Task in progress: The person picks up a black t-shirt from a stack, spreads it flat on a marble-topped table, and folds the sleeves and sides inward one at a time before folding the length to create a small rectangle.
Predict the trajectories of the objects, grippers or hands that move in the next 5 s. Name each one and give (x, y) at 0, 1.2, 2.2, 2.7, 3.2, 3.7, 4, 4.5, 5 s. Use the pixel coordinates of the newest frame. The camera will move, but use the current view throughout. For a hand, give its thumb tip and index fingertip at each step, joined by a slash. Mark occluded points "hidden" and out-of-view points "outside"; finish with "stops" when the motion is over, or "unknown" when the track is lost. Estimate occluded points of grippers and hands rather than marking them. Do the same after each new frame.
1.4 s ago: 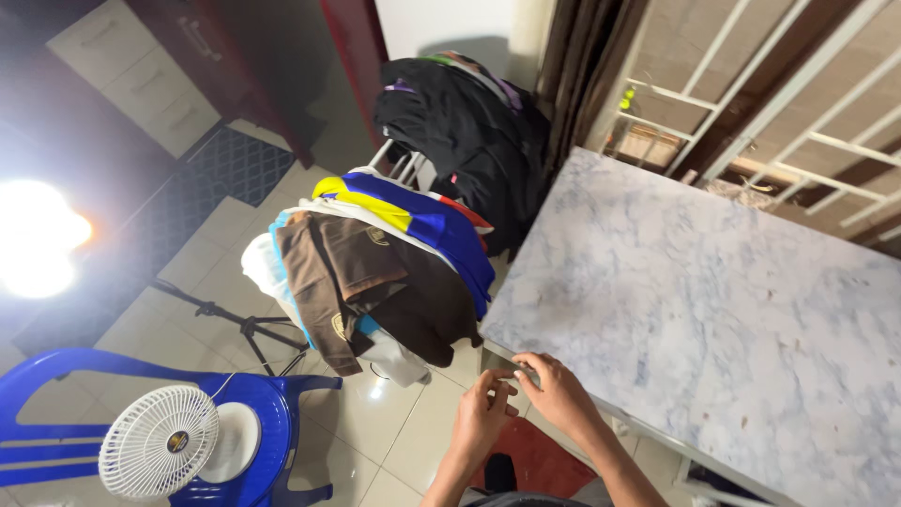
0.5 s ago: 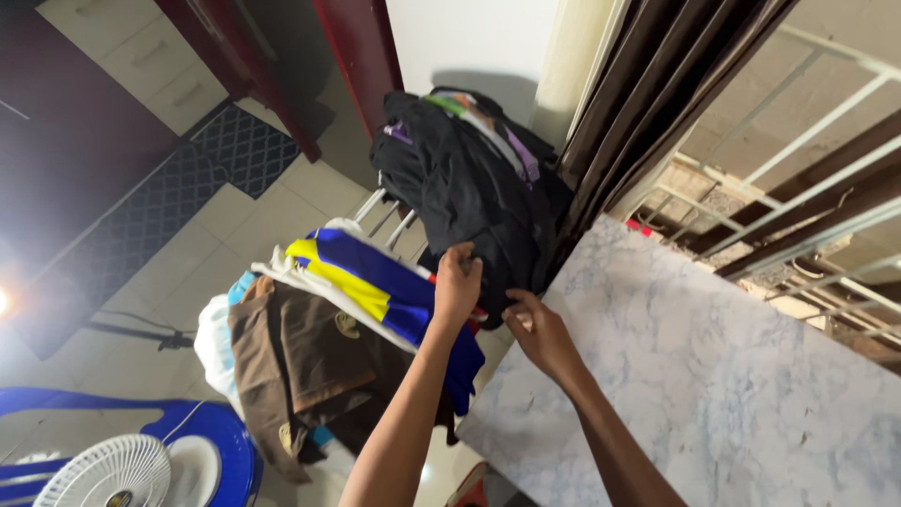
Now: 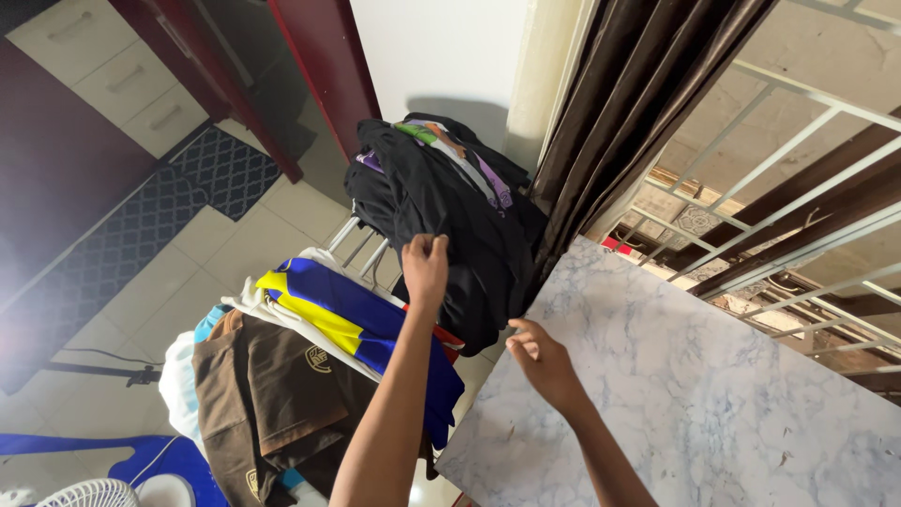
black Hall & Oates t-shirt: (443, 208) outside outside outside outside outside outside outside outside
left hand: (441, 235)/(434, 242) outside outside outside outside outside outside outside outside
right hand: (510, 343)/(512, 321) outside outside outside outside outside outside outside outside

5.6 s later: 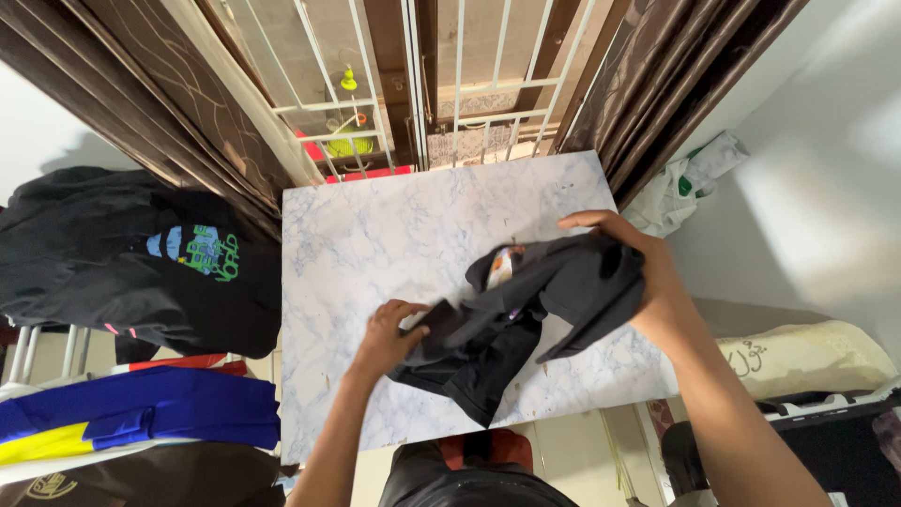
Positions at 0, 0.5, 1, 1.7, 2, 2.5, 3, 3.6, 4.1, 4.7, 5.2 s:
black Hall & Oates t-shirt: (507, 313) (515, 310) (483, 302) (447, 305) (474, 336) (443, 265) (424, 94) (447, 245) (451, 283) stops
left hand: (422, 329)/(421, 300) (456, 318)/(458, 306) (374, 311)/(365, 300) (260, 308)/(260, 289) (255, 374)/(257, 365) (249, 187)/(242, 182) (140, 55)/(149, 31) (277, 334)/(291, 315) (298, 428)/(314, 399) (333, 449)/(326, 412) (512, 415)/(518, 404)
right hand: (574, 273)/(565, 231) (591, 267)/(574, 247) (620, 227)/(612, 218) (683, 261)/(650, 247) (696, 302)/(679, 301) (642, 155)/(625, 143) outside (600, 282)/(589, 271) (625, 361)/(607, 337) (639, 370)/(631, 351) (619, 382)/(616, 378)

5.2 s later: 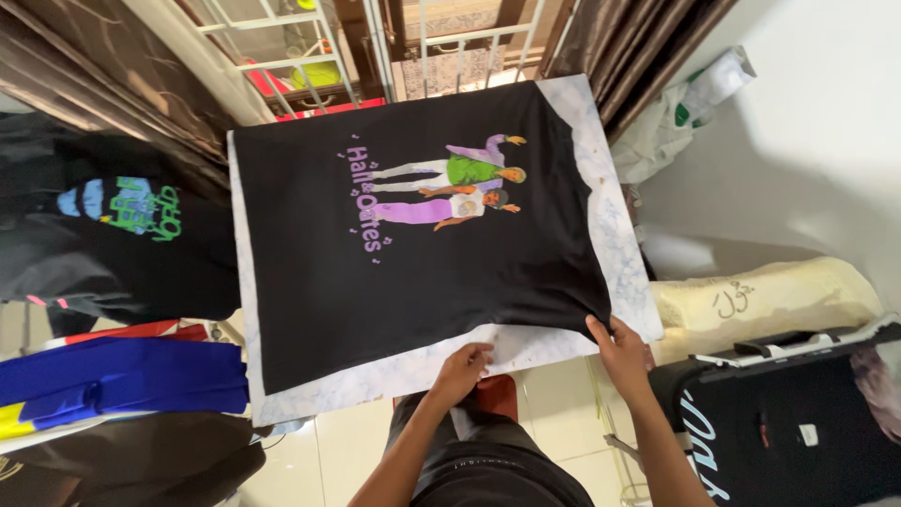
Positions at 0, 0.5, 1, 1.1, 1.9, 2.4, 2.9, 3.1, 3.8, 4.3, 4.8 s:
left hand: (484, 358)/(491, 347) (488, 322)/(488, 317) (479, 395)/(479, 394) (438, 379)/(446, 378) (360, 361)/(302, 344) (366, 392)/(305, 377) (409, 370)/(371, 340) (453, 367)/(426, 325) (475, 321)/(462, 286) (490, 244)/(482, 215) (488, 241)/(480, 212)
right hand: (590, 320)/(589, 316) (603, 313)/(591, 305) (598, 370)/(600, 375) (603, 356)/(608, 358) (539, 332)/(555, 284) (545, 360)/(561, 313) (533, 329)/(545, 297) (526, 327)/(543, 291) (541, 300)/(556, 269) (555, 258)/(574, 236) (549, 202)/(565, 185)

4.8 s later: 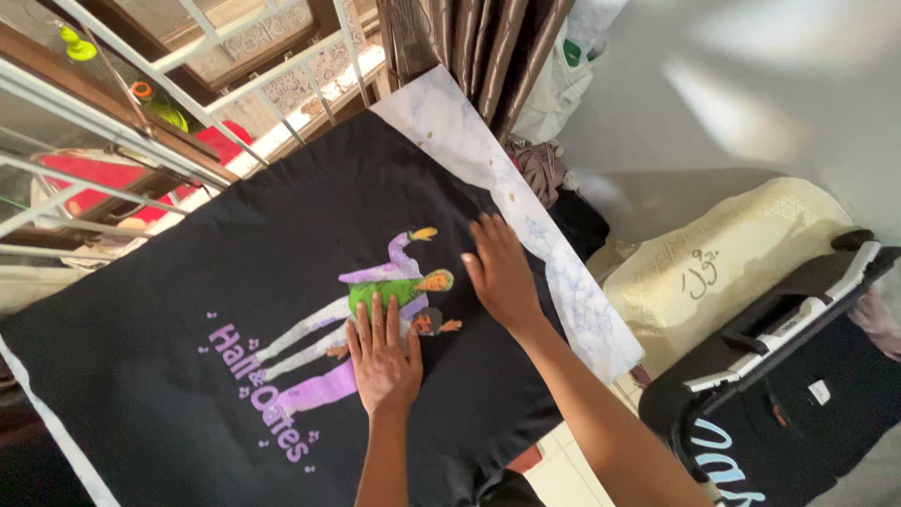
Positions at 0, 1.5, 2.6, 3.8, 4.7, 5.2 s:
black Hall & Oates t-shirt: (303, 338) (303, 338) (303, 338) (303, 338) (303, 338) (333, 352)
left hand: (413, 328)/(389, 296) (413, 325)/(389, 292) (409, 328)/(384, 295) outside (353, 454)/(315, 433) outside
right hand: (467, 255)/(477, 224) (372, 175)/(376, 131) (450, 287)/(448, 260) (481, 395)/(483, 351) (437, 405)/(436, 354) (484, 390)/(491, 341)

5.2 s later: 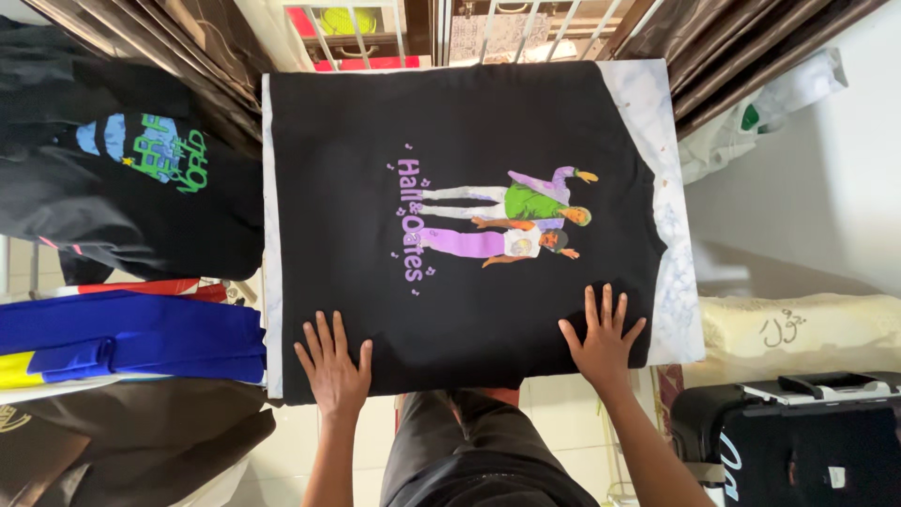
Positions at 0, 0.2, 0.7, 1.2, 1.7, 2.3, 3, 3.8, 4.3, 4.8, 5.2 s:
black Hall & Oates t-shirt: (462, 228) (464, 232) (456, 209) stops
left hand: (368, 343)/(334, 314) (369, 348)/(334, 319) (448, 258)/(435, 223) (336, 235)/(304, 210) (379, 205)/(364, 174) (372, 164)/(363, 131) (343, 110)/(319, 85) (397, 85)/(379, 51) (462, 88)/(455, 57) (477, 104)/(472, 72) (476, 113)/(474, 82)
right hand: (563, 324)/(591, 290) (565, 329)/(595, 295) (501, 277)/(515, 237) (485, 188)/(501, 151) (479, 172)/(487, 138) (477, 167)/(485, 136) (476, 167)/(484, 136) (477, 167)/(483, 133) (476, 167)/(484, 133) (476, 165)/(485, 131) (484, 159)/(489, 138)

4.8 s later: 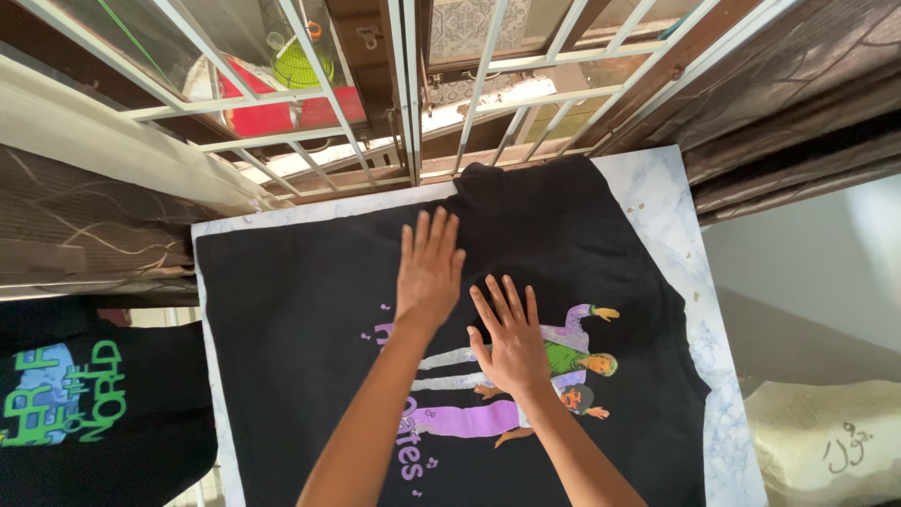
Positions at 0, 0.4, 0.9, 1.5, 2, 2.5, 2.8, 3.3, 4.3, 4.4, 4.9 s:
black Hall & Oates t-shirt: (458, 373) (458, 373) (458, 373) (458, 373) (458, 373) (458, 373) (458, 373) (458, 373) (458, 373) (458, 373) (468, 407)
left hand: (461, 251)/(450, 215) (461, 264)/(454, 227) (456, 259)/(452, 224) (456, 257)/(452, 221) (457, 259)/(452, 222) (456, 259)/(451, 223) (456, 258)/(450, 222) (457, 258)/(447, 218) outside outside outside
right hand: (470, 328)/(475, 288) (480, 323)/(481, 293) (549, 173)/(559, 151) (481, 182)/(485, 166) (535, 178)/(546, 142) (535, 232)/(539, 196) (518, 289)/(516, 245) (570, 334)/(579, 290) outside/(639, 485) outside/(641, 487) outside

